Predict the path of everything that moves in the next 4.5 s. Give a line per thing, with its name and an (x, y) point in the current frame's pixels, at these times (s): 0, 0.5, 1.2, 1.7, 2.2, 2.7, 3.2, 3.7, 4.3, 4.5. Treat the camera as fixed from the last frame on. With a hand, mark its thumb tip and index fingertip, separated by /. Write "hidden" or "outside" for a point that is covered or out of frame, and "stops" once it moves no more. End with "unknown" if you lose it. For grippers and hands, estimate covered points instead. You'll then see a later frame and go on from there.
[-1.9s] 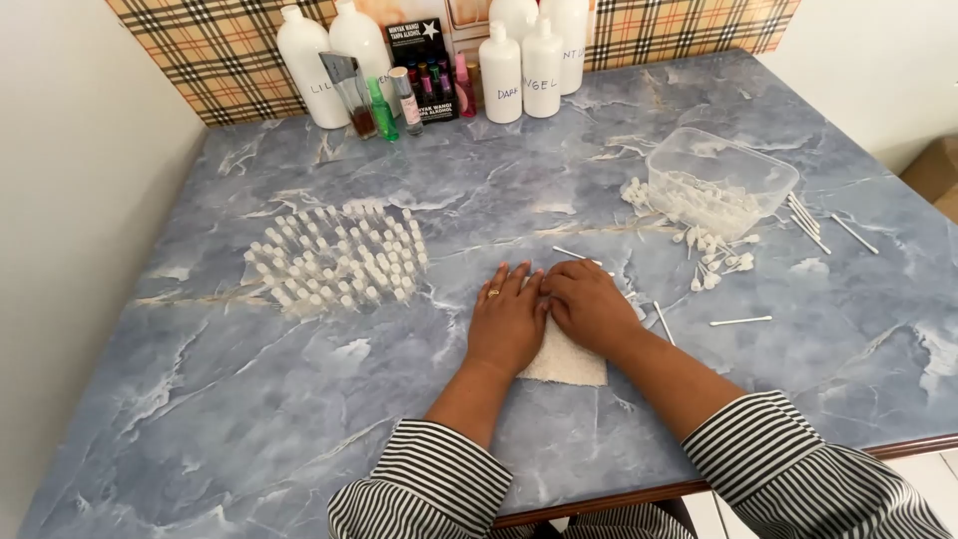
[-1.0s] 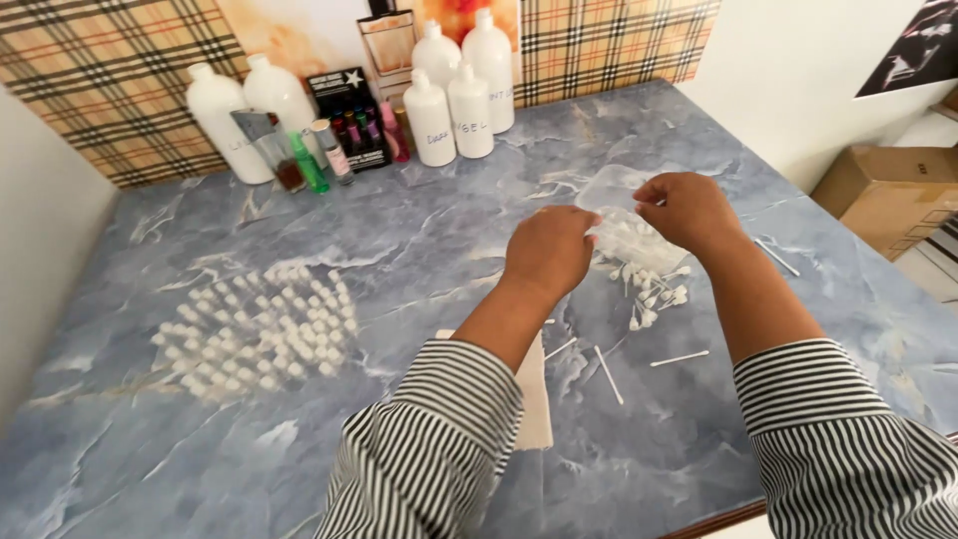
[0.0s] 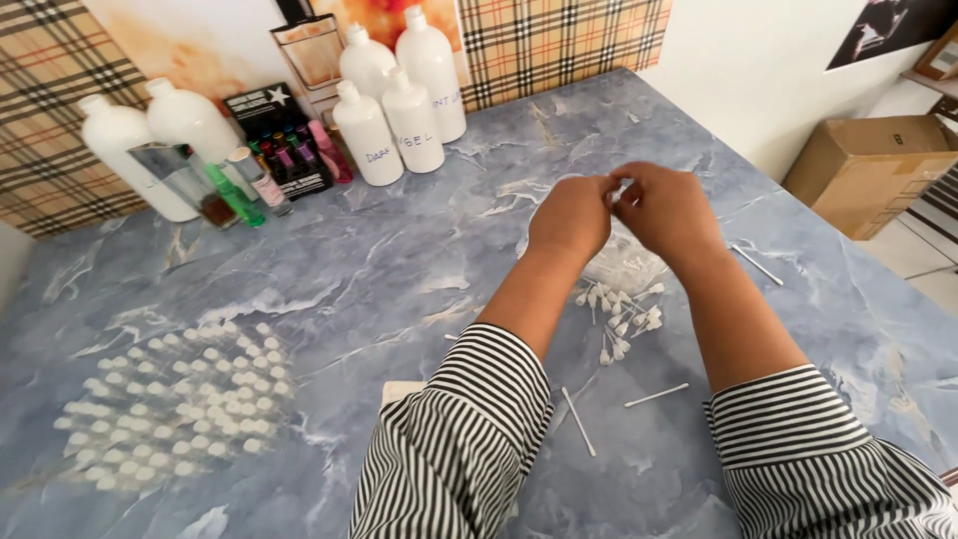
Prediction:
small clear spray pump with tube: (612, 195) (455, 287) (414, 354) (414, 345) (414, 346) (410, 353) (414, 349) (411, 359) (411, 345) (413, 347)
left hand: (604, 200)/(616, 190) (459, 316)/(447, 274) (407, 373)/(394, 345) (406, 370)/(399, 342) (411, 370)/(399, 343) (400, 371)/(374, 339) (406, 369)/(398, 346) (410, 372)/(404, 353) (408, 372)/(396, 348) (398, 369)/(388, 348)
right hand: (624, 205)/(615, 186) (473, 287)/(464, 259) (431, 359)/(431, 340) (428, 347)/(426, 330) (427, 357)/(424, 333) (429, 354)/(424, 335) (425, 353)/(420, 334) (422, 361)/(416, 346) (426, 351)/(421, 329) (433, 351)/(426, 331)

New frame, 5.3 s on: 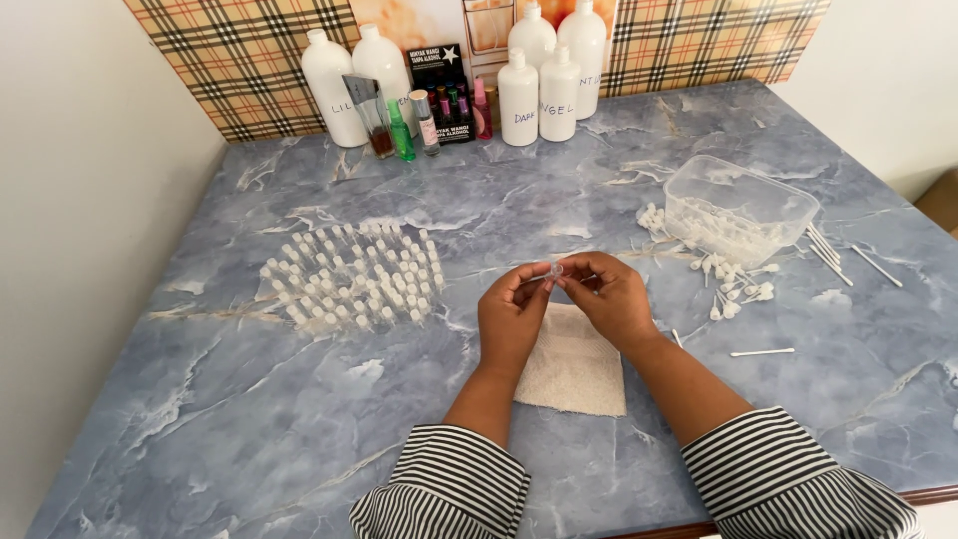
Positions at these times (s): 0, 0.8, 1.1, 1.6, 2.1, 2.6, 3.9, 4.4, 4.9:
right hand: (557, 282)/(558, 264) (560, 280)/(562, 256) (570, 264)/(565, 254) (569, 263)/(571, 255) (557, 277)/(559, 260) (560, 283)/(558, 269) (557, 288)/(553, 268) (561, 277)/(561, 252) (558, 280)/(557, 255)

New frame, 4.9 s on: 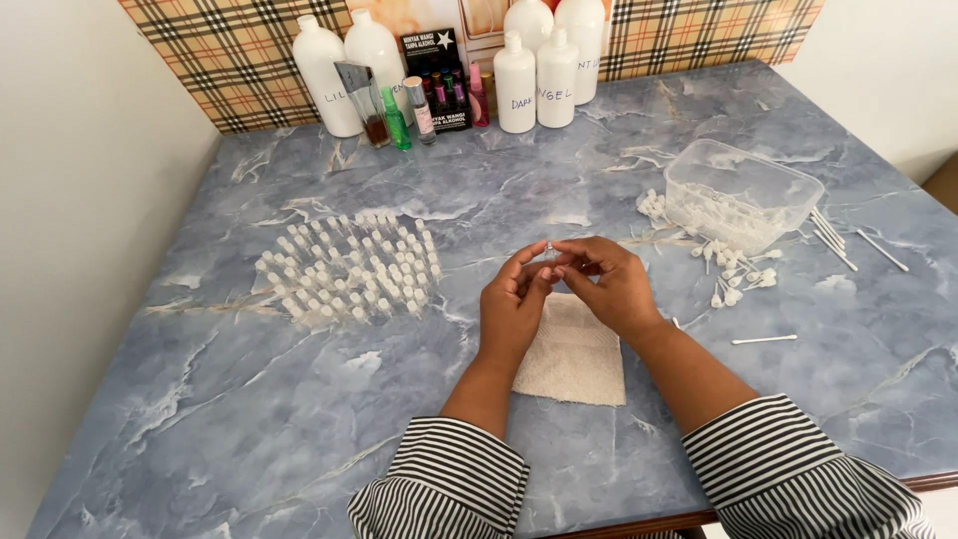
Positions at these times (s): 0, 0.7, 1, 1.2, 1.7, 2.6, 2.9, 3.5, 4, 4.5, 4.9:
beige paper towel: (570, 349) (570, 349) (570, 349) (570, 349) (572, 340) (563, 317) (563, 320) stops
small clear spray pump with tube: (549, 253) (553, 262) (552, 265) (554, 264) (549, 264) (550, 274) stops
left hand: (547, 272)/(545, 243) (554, 274)/(546, 257) stops
right hand: (557, 269)/(555, 243) (560, 268)/(555, 251) (613, 259)/(612, 253) (612, 295)/(612, 290) (601, 297)/(599, 296) (579, 272)/(569, 249) (575, 271)/(582, 261) (566, 274)/(560, 255) (566, 273)/(566, 265) stops

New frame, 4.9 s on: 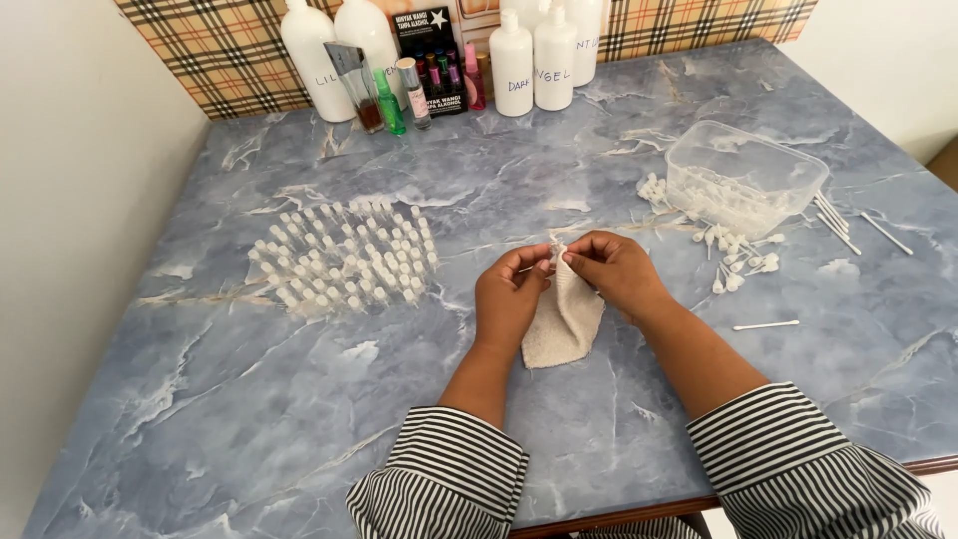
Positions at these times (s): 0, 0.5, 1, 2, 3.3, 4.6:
left hand: (546, 264)/(548, 247) (555, 269)/(548, 251) (551, 267)/(544, 242) (555, 271)/(547, 254) (561, 271)/(556, 259) (564, 274)/(553, 250)
right hand: (568, 262)/(566, 255) (561, 257)/(563, 251) (559, 259)/(561, 250) (560, 257)/(555, 250) (554, 281)/(568, 267) (559, 275)/(563, 256)

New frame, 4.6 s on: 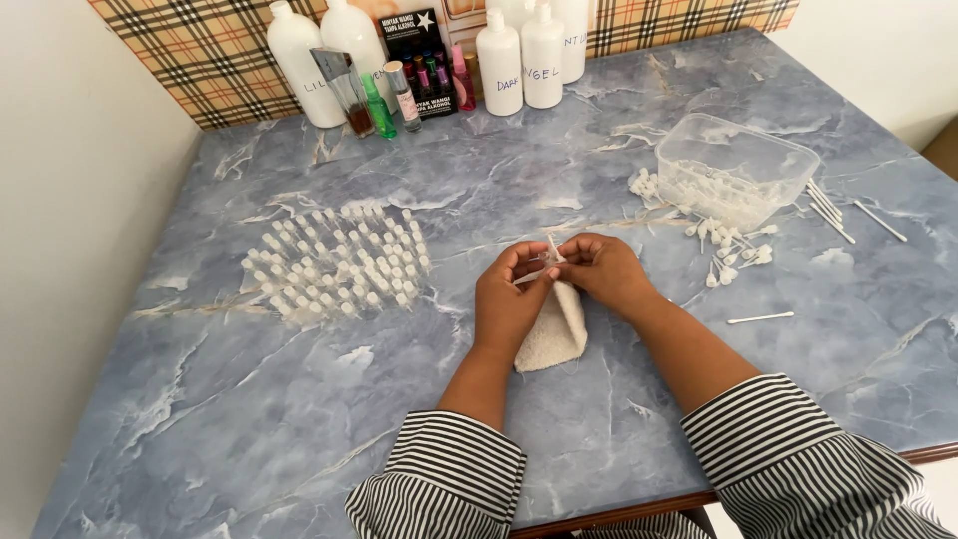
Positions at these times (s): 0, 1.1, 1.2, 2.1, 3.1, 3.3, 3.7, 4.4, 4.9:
white cotton swab: hidden (607, 274) (608, 269) (562, 264) stops
right hand: (552, 272)/(555, 253) (625, 275)/(624, 277) (634, 266)/(632, 267) (575, 253)/(578, 257) (572, 270)/(573, 269) stops

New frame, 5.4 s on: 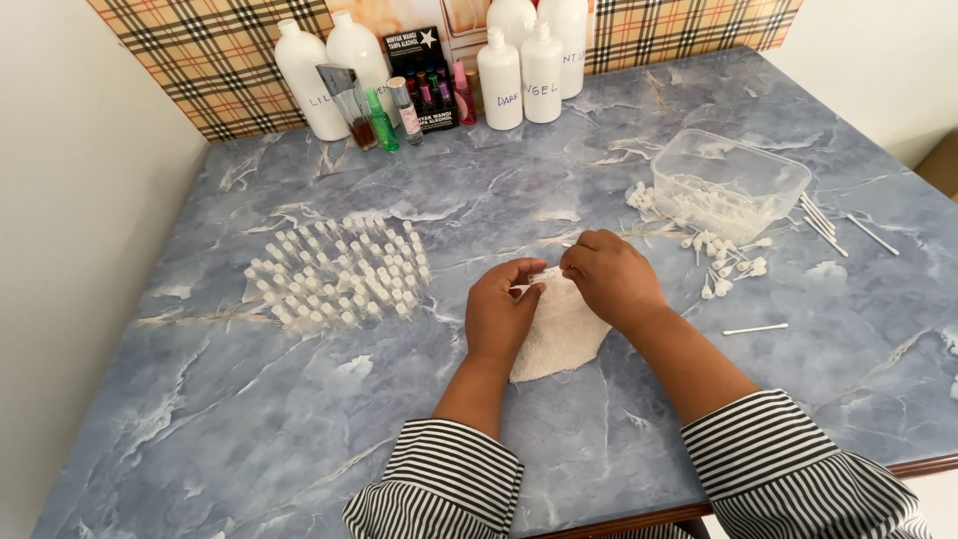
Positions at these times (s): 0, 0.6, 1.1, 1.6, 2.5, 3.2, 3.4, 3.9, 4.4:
small clear spray pump with tube: (537, 279) (537, 279) (540, 280) (537, 280) (536, 273) (531, 262) (529, 268) (529, 267) (569, 251)
white cotton swab: (555, 274) (554, 274) (556, 274) (554, 275) (579, 272) hidden hidden hidden hidden
left hand: (542, 288)/(544, 266) (541, 286)/(544, 264) (544, 289)/(546, 268) (541, 288)/(544, 268) (540, 281)/(534, 253) (529, 269)/(528, 250) (529, 272)/(528, 253) stops
right hand: (567, 272)/(573, 268) (570, 281)/(572, 279) (570, 277)/(574, 274) (568, 279)/(570, 277) (599, 274)/(600, 271) (549, 281)/(538, 261) (546, 281)/(538, 262) (540, 285)/(536, 266) (546, 290)/(546, 285)

